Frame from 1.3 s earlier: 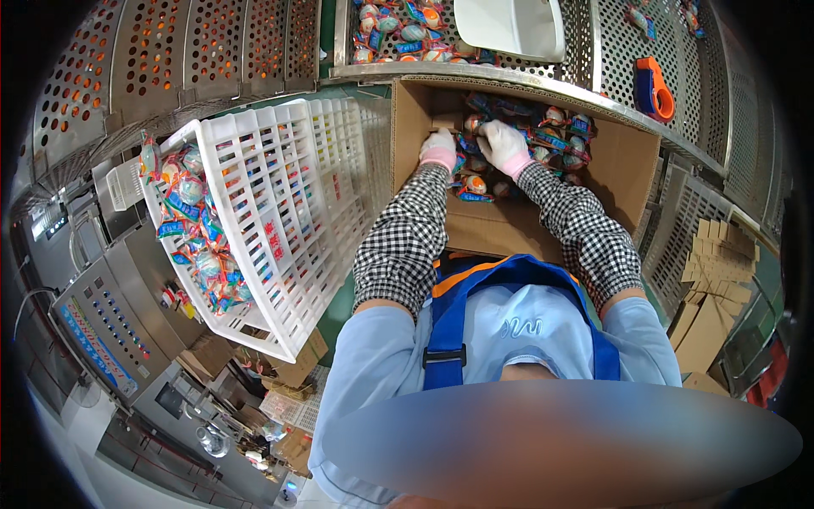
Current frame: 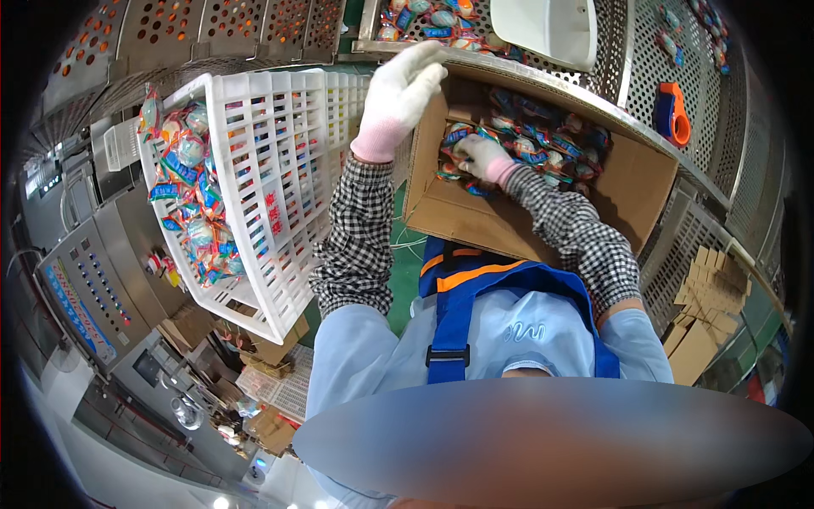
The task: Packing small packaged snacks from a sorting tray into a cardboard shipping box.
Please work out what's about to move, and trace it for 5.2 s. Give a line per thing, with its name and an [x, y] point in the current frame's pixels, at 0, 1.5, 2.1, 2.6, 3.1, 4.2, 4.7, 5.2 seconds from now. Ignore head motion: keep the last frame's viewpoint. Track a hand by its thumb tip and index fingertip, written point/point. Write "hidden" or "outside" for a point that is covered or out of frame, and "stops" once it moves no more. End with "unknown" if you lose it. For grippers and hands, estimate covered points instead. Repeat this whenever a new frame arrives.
left hand: [435, 70]/[435, 49] [432, 1]/outside [431, 17]/[426, 7] [230, 163]/[238, 67] [460, 15]/[454, 8] [565, 176]/[569, 166] [563, 207]/[562, 200] [574, 179]/[570, 166]
right hand: [461, 164]/[461, 153] [529, 122]/[501, 94] [460, 131]/[464, 114] [513, 32]/[505, 23] outside [689, 324]/[691, 314] [657, 355]/[669, 363] [655, 356]/[662, 366]

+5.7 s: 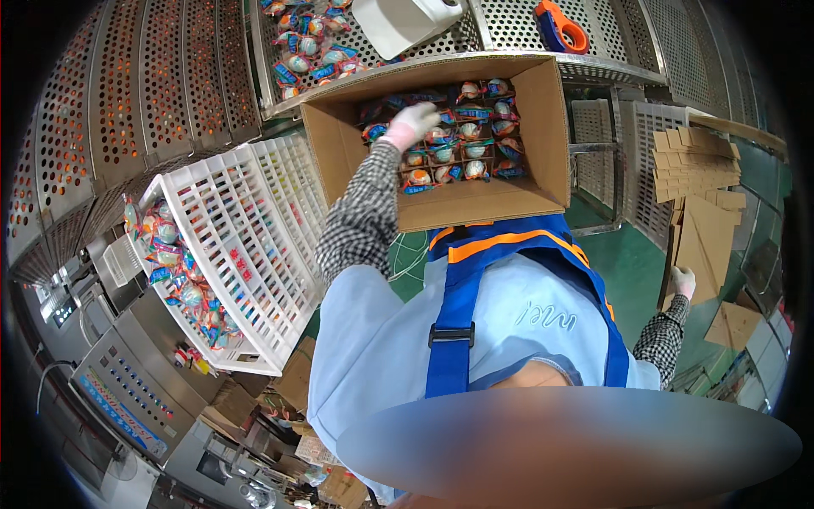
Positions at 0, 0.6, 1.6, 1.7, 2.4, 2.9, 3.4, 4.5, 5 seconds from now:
flat cardboard sheet: [703, 248] [708, 242] [751, 238] [686, 145] [441, 128] [438, 140] [467, 137] stops
slotted cardboard divider: hidden hidden hidden hidden hidden hidden hidden [499, 122] [492, 155]
left hand: [440, 120]/[434, 112] [354, 136]/[350, 121] [336, 104]/[332, 85] [335, 97]/[327, 75] [439, 177]/[418, 116] [438, 147]/[425, 109] [484, 254]/[493, 245] [488, 124]/[487, 118] [490, 140]/[475, 127]
right hand: [670, 269]/[683, 269] [693, 274]/[697, 273] [734, 349]/[743, 354] [721, 285]/[735, 280] [544, 200]/[542, 187] [559, 223]/[555, 217] [528, 249]/[525, 243] [489, 131]/[498, 136] [491, 145]/[495, 137]

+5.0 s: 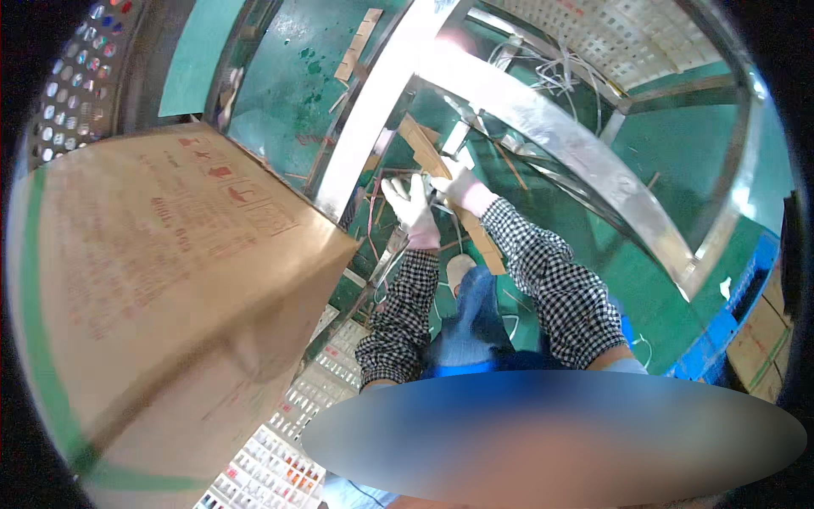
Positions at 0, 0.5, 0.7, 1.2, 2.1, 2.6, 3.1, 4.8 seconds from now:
slotted cardboard divider: [452, 191] [543, 315] hidden hidden hidden hidden hidden [219, 373]
left hand: [416, 177]/[391, 177] [571, 395]/[565, 380] unknown
right hand: [430, 180]/[430, 161] [573, 447]/[595, 393] unknown

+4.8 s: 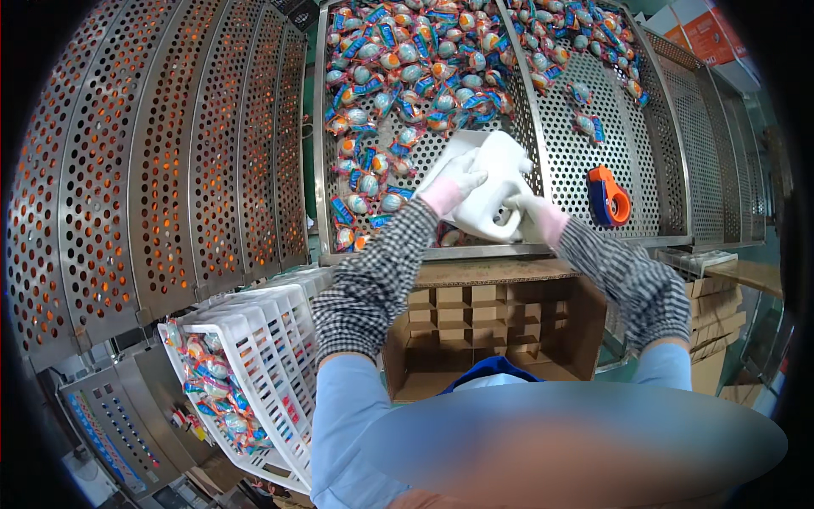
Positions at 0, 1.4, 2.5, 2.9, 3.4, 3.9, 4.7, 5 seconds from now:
white plastic scoop: [483, 185] [462, 120] [561, 189] [552, 349] [610, 362] [500, 190] [458, 192] [458, 192]
wrapped egg-shaped snack: hidden hidden hidden hidden hidden [521, 287] [550, 307] [557, 297]
left hand: [493, 175]/[493, 154] [374, 80]/[351, 70] [494, 192]/[436, 123] [496, 343]/[473, 302] [443, 330]/[432, 298] [481, 357]/[485, 336] [494, 316]/[480, 301] [476, 292]/[471, 276]
right hand: [507, 193]/[499, 198] [482, 127]/[480, 127] [594, 185]/[579, 164] [585, 344]/[578, 326] [665, 363]/[683, 331] [568, 220]/[560, 207] [554, 313]/[564, 293] [557, 303]/[570, 285]

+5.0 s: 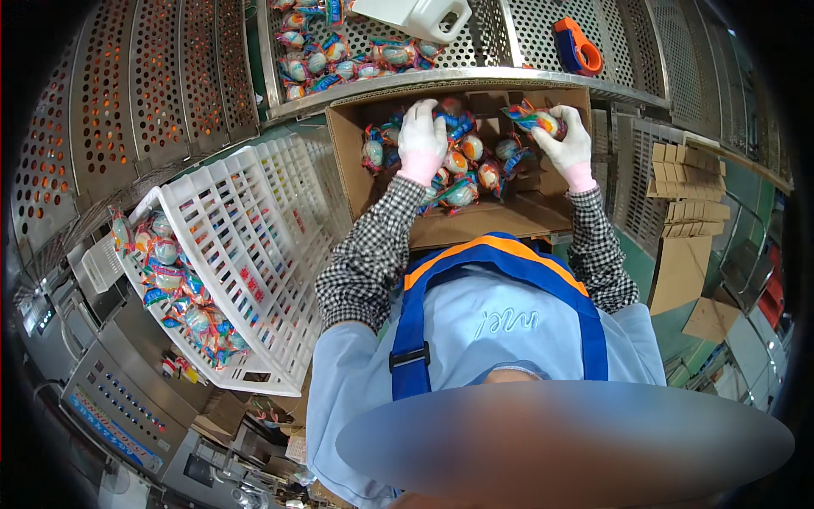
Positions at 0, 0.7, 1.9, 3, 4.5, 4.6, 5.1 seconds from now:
wrapped egg-shaped snack: [537, 121] [509, 107] hidden hidden hidden hidden hidden
left hand: [445, 120]/[438, 104] [487, 159]/[472, 129] [464, 141]/[469, 132] [449, 193]/[448, 176] [423, 189]/[416, 171] [430, 177]/[418, 167] [438, 178]/[415, 162]
right hand: [537, 128]/[549, 110] [514, 122]/[523, 104] [522, 133]/[516, 123] [511, 177]/[505, 174] [448, 171]/[442, 157] [453, 171]/[446, 151] [440, 153]/[434, 136]

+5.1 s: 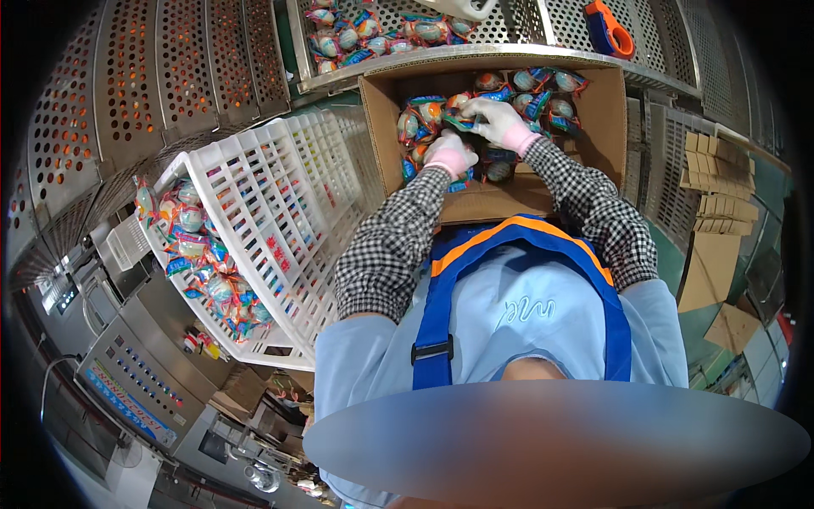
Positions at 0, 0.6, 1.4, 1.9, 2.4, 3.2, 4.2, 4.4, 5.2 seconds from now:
left hand: [471, 156]/[447, 140] [454, 148]/[448, 149] [429, 107]/[420, 101] [438, 94]/[439, 78] [439, 90]/[433, 85] [445, 94]/[442, 86] [439, 74]/[429, 75] [434, 78]/[428, 76] [443, 172]/[422, 151]
right hand: [473, 130]/[467, 114] [463, 100]/[453, 91] [508, 157]/[500, 147] [501, 153]/[498, 146] [444, 102]/[460, 81] [451, 105]/[460, 80] [462, 105]/[479, 96] [507, 100]/[514, 101] [546, 187]/[543, 166]

